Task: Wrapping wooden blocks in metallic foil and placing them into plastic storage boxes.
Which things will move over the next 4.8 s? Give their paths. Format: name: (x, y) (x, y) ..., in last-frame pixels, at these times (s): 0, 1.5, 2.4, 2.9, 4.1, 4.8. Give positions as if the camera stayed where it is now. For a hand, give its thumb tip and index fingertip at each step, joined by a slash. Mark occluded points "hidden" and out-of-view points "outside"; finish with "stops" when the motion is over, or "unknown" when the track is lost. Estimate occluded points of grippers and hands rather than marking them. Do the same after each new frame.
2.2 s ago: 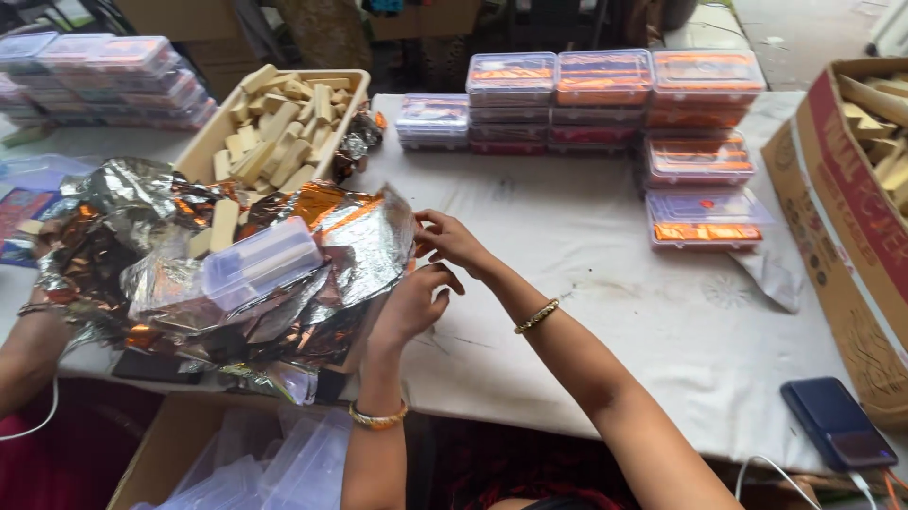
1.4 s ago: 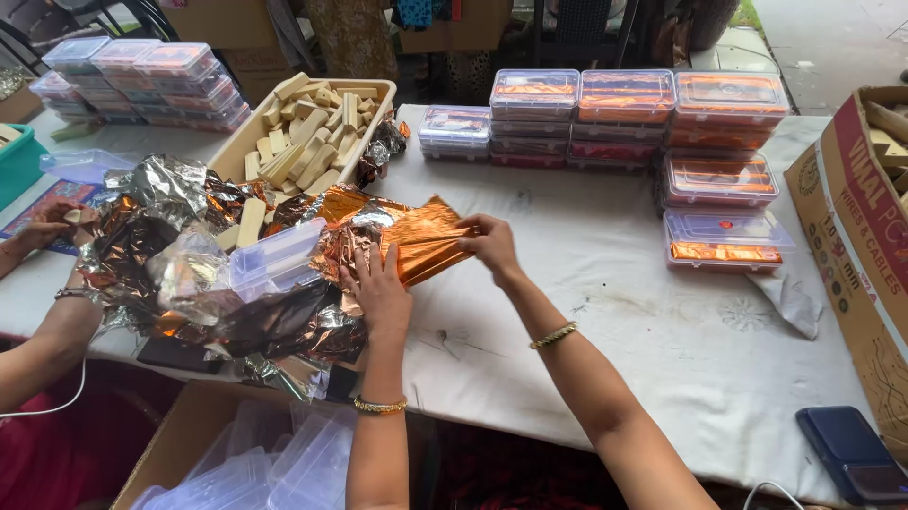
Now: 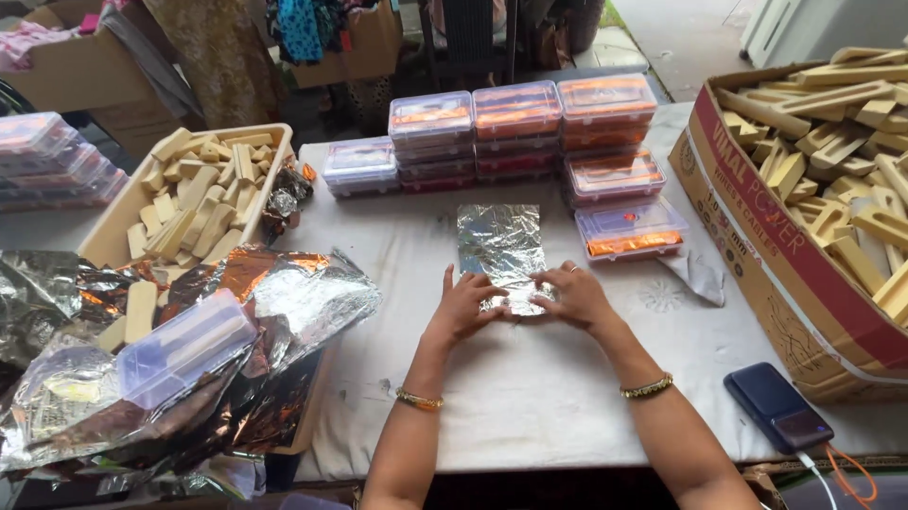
grooved wooden block: hidden hidden (552, 172) (470, 281) (485, 276) (491, 299)
grooved wooden block: hidden hidden (560, 160) (469, 268) (483, 261) (499, 285)
left hand: (508, 310)/(506, 295) (521, 319)/(524, 289) (525, 319)/(530, 290) (515, 330)/(520, 305) (460, 275)/(457, 248) (471, 301)/(475, 256)
right hand: (531, 308)/(525, 280) (883, 263)/(904, 200) (607, 189)/(595, 184) (494, 278)/(469, 245) (501, 281)/(493, 249) (518, 289)/(522, 277)

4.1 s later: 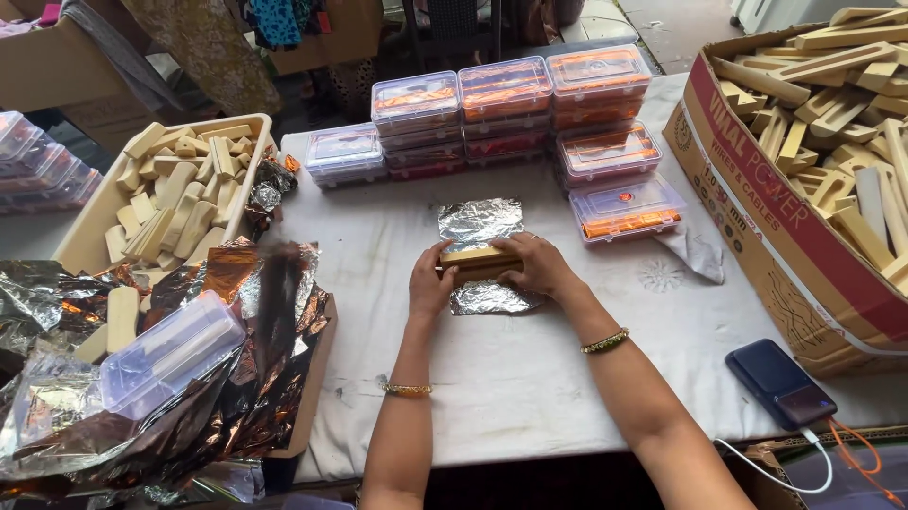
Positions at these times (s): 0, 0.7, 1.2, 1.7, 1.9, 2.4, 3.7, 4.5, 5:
grooved wooden block: (482, 271) (489, 295) (473, 285) (477, 291) (474, 296) (474, 296) (461, 291) (475, 307) (475, 307)
grooved wooden block: (480, 256) (497, 281) (482, 275) (485, 276) (481, 285) (481, 285) (503, 273) (407, 240) (407, 240)
white wiping cloth: (695, 252) (695, 252) (678, 239) (663, 260) (585, 260) (555, 276) (502, 243) (535, 255) (525, 264)
left hand: (456, 268)/(452, 240) (468, 294)/(471, 248) (532, 320)/(535, 297) (518, 314)/(525, 298) (545, 336)/(559, 316) (553, 382)/(552, 321) (526, 292)/(509, 269) (452, 259)/(428, 245) (436, 235)/(430, 228)
right hand: (498, 274)/(490, 241) (516, 281)/(521, 268) (672, 257)/(700, 230) (669, 245)/(668, 237) (587, 248)/(591, 226) (454, 265)/(445, 242) (532, 254)/(532, 249) (539, 235)/(550, 220) (527, 244)/(536, 224)

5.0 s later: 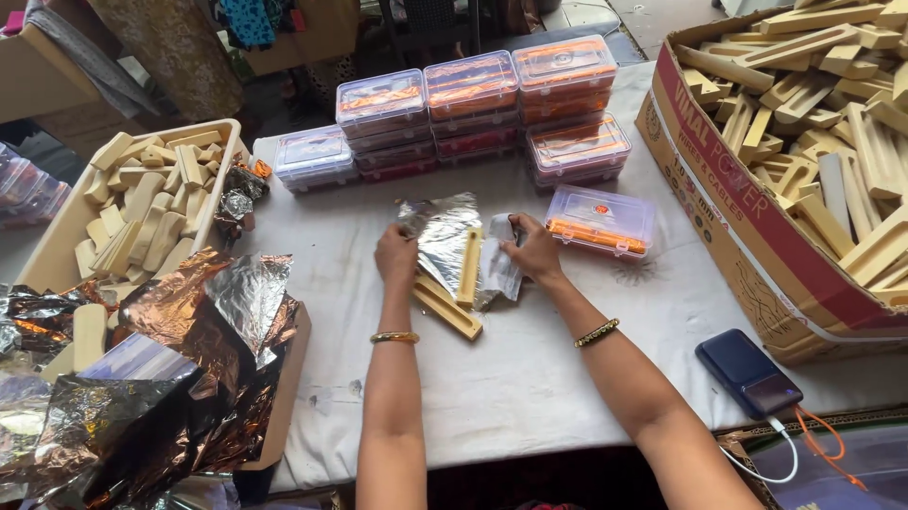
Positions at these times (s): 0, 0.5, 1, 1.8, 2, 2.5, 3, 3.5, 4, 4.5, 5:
silver and orange foil sheet: (444, 241) (371, 255) (345, 251) stops
grooved wooden block: (447, 307) (447, 307) (462, 302) (445, 233) (418, 232) (452, 234) (498, 227) (445, 229) (487, 282) (422, 267) (443, 258)
white wiping cloth: (499, 262) (503, 261) (491, 263) (466, 241) (440, 252) (457, 239) (499, 216) (450, 249) (481, 223) (434, 258) (451, 247)
left hand: (411, 237)/(405, 230) (357, 243)/(335, 231) (450, 320)/(457, 298) (442, 234)/(454, 225) (416, 233)/(403, 215) (452, 242)/(450, 226) (491, 243)/(496, 230) (444, 232)/(437, 210) (490, 241)/(473, 215) (396, 233)/(384, 224) (414, 232)/(416, 212)
right hand: (500, 242)/(509, 221) (509, 247)/(502, 224) (499, 261)/(481, 241) (472, 245)/(463, 242) (458, 268)/(446, 242) (475, 238)/(464, 230) (507, 218)/(503, 204) (464, 249)/(459, 231) (506, 223)/(488, 220) (446, 270)/(441, 279) (458, 255)/(448, 248)

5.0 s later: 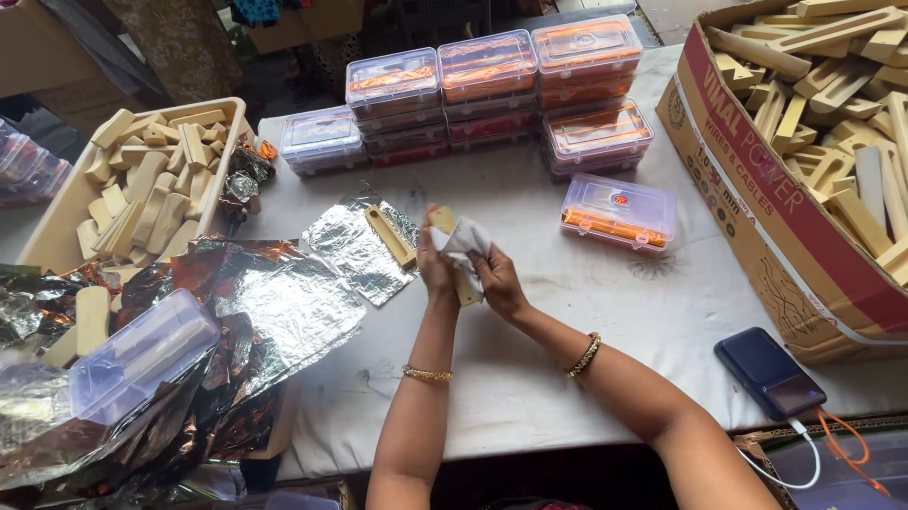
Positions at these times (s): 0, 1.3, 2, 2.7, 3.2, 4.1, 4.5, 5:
grooved wooden block: (455, 256) (479, 244) (425, 235) (435, 233) (488, 224) (364, 223) (343, 258) (356, 279)
grooved wooden block: (390, 237) (390, 237) (390, 237) (390, 237) (370, 230) (392, 222) (399, 219) (475, 208)
white wiping cloth: (464, 245) (540, 205) (463, 266) (470, 255) (499, 235) (389, 230) (353, 236) (487, 227)
left hand: (426, 229)/(429, 208) (477, 229)/(487, 218) (414, 232)/(423, 215) (430, 229)/(424, 212) (413, 247)/(393, 224) (424, 248)/(400, 227) (429, 239)/(409, 218) (475, 228)/(486, 210)
right hand: (471, 253)/(461, 246) (540, 207)/(558, 193) (461, 276)/(462, 267) (476, 262)/(473, 248) (500, 241)/(497, 226) (388, 245)/(388, 224) (366, 251)/(354, 239) (483, 243)/(490, 208)

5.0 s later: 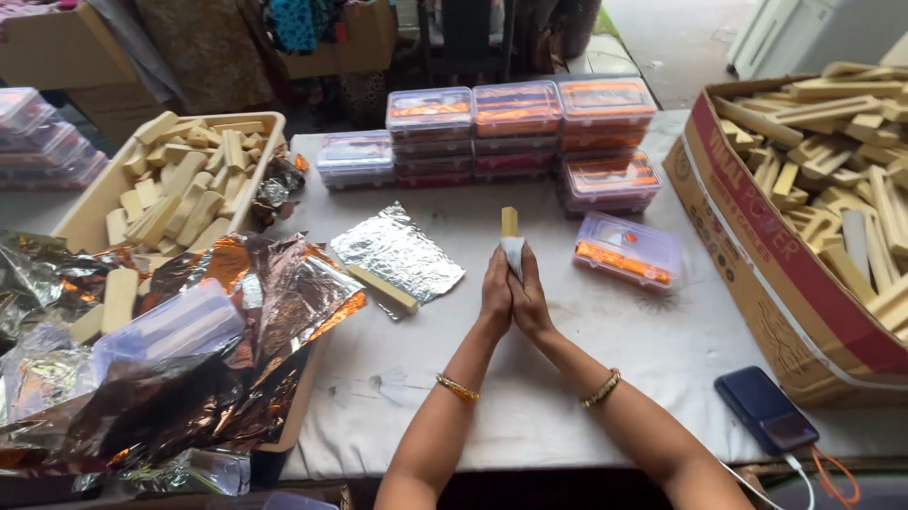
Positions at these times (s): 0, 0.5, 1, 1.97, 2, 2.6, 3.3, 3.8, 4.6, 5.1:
grooved wooden block: (511, 237) (528, 248) (568, 267) (534, 275) (546, 275) (535, 277) (523, 271) (536, 270) (460, 263) (543, 303)
white wiping cloth: (514, 256) (550, 261) (596, 243) (552, 262) (564, 258) (547, 281) (553, 289) (554, 287) (482, 300) (563, 256)
left hand: (502, 257)/(512, 241) (531, 264)/(525, 247) (559, 278)/(573, 278) (530, 274)/(530, 254) (543, 281)/(542, 254) (530, 274)/(525, 258) (454, 252)/(500, 264) (529, 292)/(527, 267) (442, 255)/(453, 243) (547, 283)/(554, 276)
right hand: (508, 272)/(517, 239) (548, 254)/(532, 241) (584, 255)/(582, 248) (536, 272)/(544, 258) (542, 268)/(555, 252) (553, 273)/(533, 274) (562, 253)/(551, 249) (577, 247)/(565, 242) (483, 320)/(487, 309) (559, 263)/(563, 250)

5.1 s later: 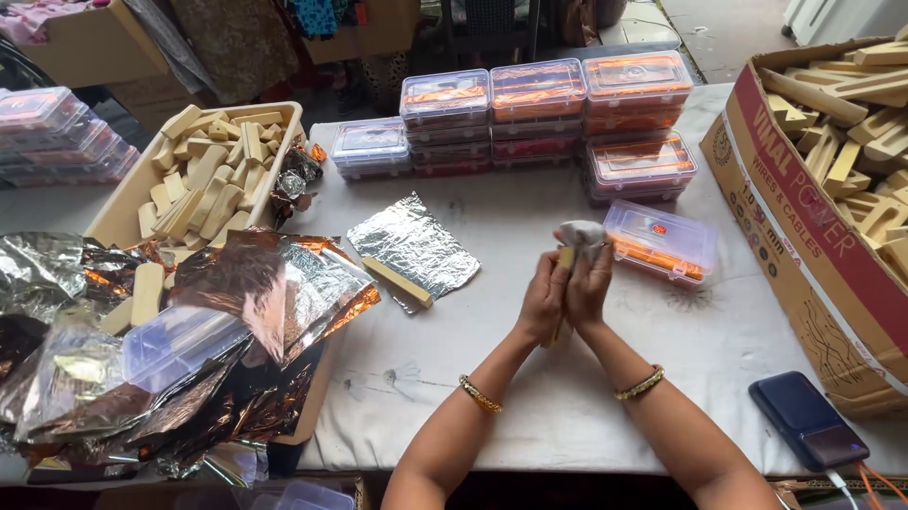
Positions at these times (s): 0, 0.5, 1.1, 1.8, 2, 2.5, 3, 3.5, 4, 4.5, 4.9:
silver and orange foil sheet: (411, 251) (411, 251) (411, 251) (411, 251) (411, 251) (381, 282) (409, 244) (405, 253) (436, 254) (478, 299) (477, 303)
grooved wooden block: (397, 280) (397, 280) (397, 280) (397, 280) (397, 280) (397, 280) (397, 280) (433, 281) (490, 236) (481, 294) (480, 273)
grooved wooden block: (560, 288) (483, 248) (499, 262) (498, 269) (502, 275) (500, 268) (407, 281) (446, 257) (516, 234) (496, 278) (503, 261)
white wiping cloth: (583, 239) (511, 287) (516, 282) (590, 286) stops
left hand: (566, 267)/(574, 260) (469, 242)/(476, 233) (480, 242)/(493, 238) (470, 239)/(489, 226) (487, 243)/(478, 225) (395, 317)/(389, 308) (395, 256)/(394, 237) (401, 261)/(389, 238) (493, 315)/(489, 274) (500, 341)/(498, 328) (468, 261)/(454, 253)
right hand: (580, 246)/(584, 232) (496, 298)/(507, 278) (524, 290)/(515, 273) (518, 273)/(526, 234) (505, 286)/(497, 269) (495, 282)/(499, 256) (422, 305)/(419, 276) (449, 289)/(452, 251) (514, 256)/(516, 228) (519, 298)/(497, 272) (509, 285)/(501, 258)

